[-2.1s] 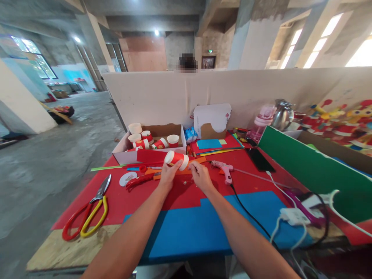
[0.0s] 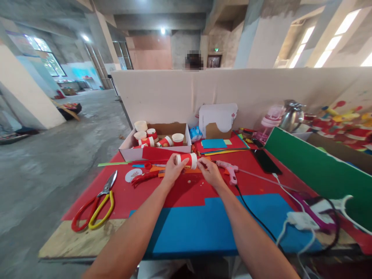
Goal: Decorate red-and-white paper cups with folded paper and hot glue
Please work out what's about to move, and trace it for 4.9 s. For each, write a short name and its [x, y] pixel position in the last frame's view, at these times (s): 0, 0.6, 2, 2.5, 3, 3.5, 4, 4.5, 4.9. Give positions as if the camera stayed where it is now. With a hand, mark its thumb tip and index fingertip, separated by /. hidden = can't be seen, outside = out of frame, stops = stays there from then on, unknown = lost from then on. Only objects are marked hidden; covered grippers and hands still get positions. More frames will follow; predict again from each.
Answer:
left hand: [188, 158]/[182, 158] [185, 156]/[180, 156] [192, 163]/[184, 154] stops
right hand: [198, 163]/[197, 167] [201, 159]/[200, 162] stops

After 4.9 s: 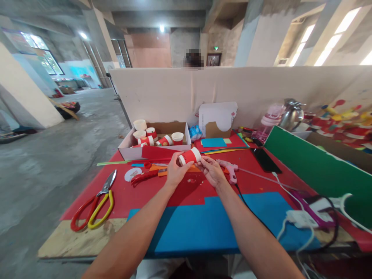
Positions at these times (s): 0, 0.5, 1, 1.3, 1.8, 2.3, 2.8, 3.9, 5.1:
left hand: [193, 162]/[185, 154] [195, 165]/[187, 152] [193, 164]/[186, 154] [195, 165]/[189, 153] [185, 156]/[180, 156] [187, 158]/[181, 156] [188, 159]/[181, 157] [181, 152]/[186, 159] [182, 153]/[185, 159]
right hand: [201, 160]/[201, 158] [199, 160]/[201, 161] [200, 162]/[200, 161] [198, 161]/[199, 163] [200, 159]/[201, 162] [196, 161]/[196, 163] [197, 162]/[197, 164] [197, 162]/[200, 169] [199, 164]/[198, 167]

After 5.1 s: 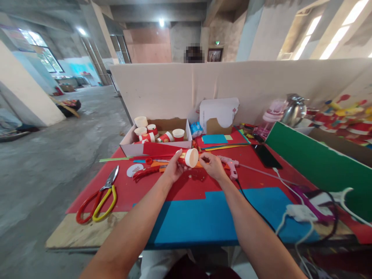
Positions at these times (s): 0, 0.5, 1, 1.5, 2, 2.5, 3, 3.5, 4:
red-and-white paper cup: [189, 157] [185, 154] [185, 153] [219, 145] [215, 149] [214, 149] [213, 150] stops
left hand: [183, 149]/[187, 155] [179, 147]/[181, 152] [183, 150]/[180, 149] [198, 166]/[206, 161] [200, 179]/[213, 174] [175, 181]/[188, 173] [184, 180]/[199, 172] [191, 187]/[206, 177] [171, 192]/[186, 179]
right hand: [200, 159]/[199, 162] [207, 153]/[208, 159] [205, 153]/[205, 156] [225, 144]/[223, 142] [223, 145]/[221, 145] [221, 146]/[220, 147] [220, 147]/[219, 147] [218, 148]/[217, 147] [218, 148]/[216, 144]

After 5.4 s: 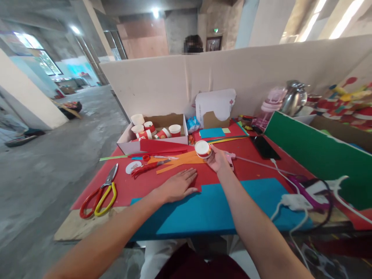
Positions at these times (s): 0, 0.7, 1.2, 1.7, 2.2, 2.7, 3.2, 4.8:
red-and-white paper cup: [203, 150] [202, 151] [201, 152] [203, 151] [202, 151] [202, 151] [201, 153] [195, 155]
left hand: [198, 188]/[198, 174] [191, 175]/[193, 179] [158, 202]/[155, 209] [175, 198]/[185, 194] [181, 192]/[181, 174] [179, 177]/[183, 170] [188, 183]/[189, 175] [201, 160]/[198, 146]
right hand: [211, 145]/[210, 144] [209, 146]/[207, 146] [207, 146]/[207, 145] [209, 146]/[209, 145] [209, 146]/[207, 145] [209, 146]/[207, 145] [208, 146]/[206, 146] [202, 147]/[201, 149]

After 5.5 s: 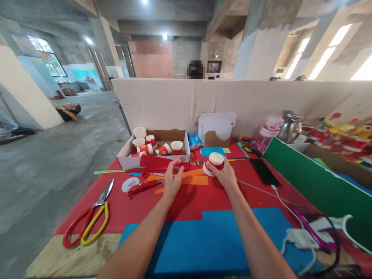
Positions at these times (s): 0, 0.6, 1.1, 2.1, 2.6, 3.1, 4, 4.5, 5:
red-and-white paper cup: [214, 164] [196, 176] [192, 179] [165, 170] [118, 172] [120, 172] [122, 174] stops
white-and-brown cardboard disc: [130, 184] [130, 184] [130, 184] [130, 184] [130, 184] [130, 184] [130, 186] [195, 180] [195, 181]
left hand: [183, 167]/[181, 161] [172, 169]/[176, 169] [193, 179]/[194, 181] [170, 171]/[164, 161] [123, 169]/[116, 163] unknown
right hand: [206, 164]/[212, 157] [193, 181]/[197, 169] [195, 182]/[193, 171] [199, 174]/[197, 170] [197, 177]/[194, 176] [197, 178]/[193, 178] [194, 179]/[191, 181] [198, 175]/[196, 177] [200, 173]/[198, 178]

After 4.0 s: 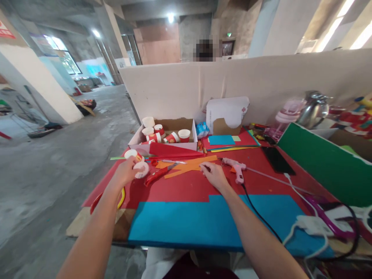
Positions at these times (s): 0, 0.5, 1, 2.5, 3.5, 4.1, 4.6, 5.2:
white-and-brown cardboard disc: [141, 170] [201, 166] [201, 166] [201, 162] [201, 162] [199, 169] [194, 164] [192, 166]
left hand: [142, 167]/[139, 164] [198, 159]/[197, 163] [198, 160]/[197, 165] [190, 161]/[192, 163] [196, 162]/[198, 165] stops
right hand: [201, 166]/[199, 167] [205, 161]/[203, 163] [207, 159]/[205, 165] [203, 160]/[201, 161] [204, 160]/[203, 160] [204, 163]/[203, 163] [206, 159]/[204, 166] [202, 165]/[205, 174]

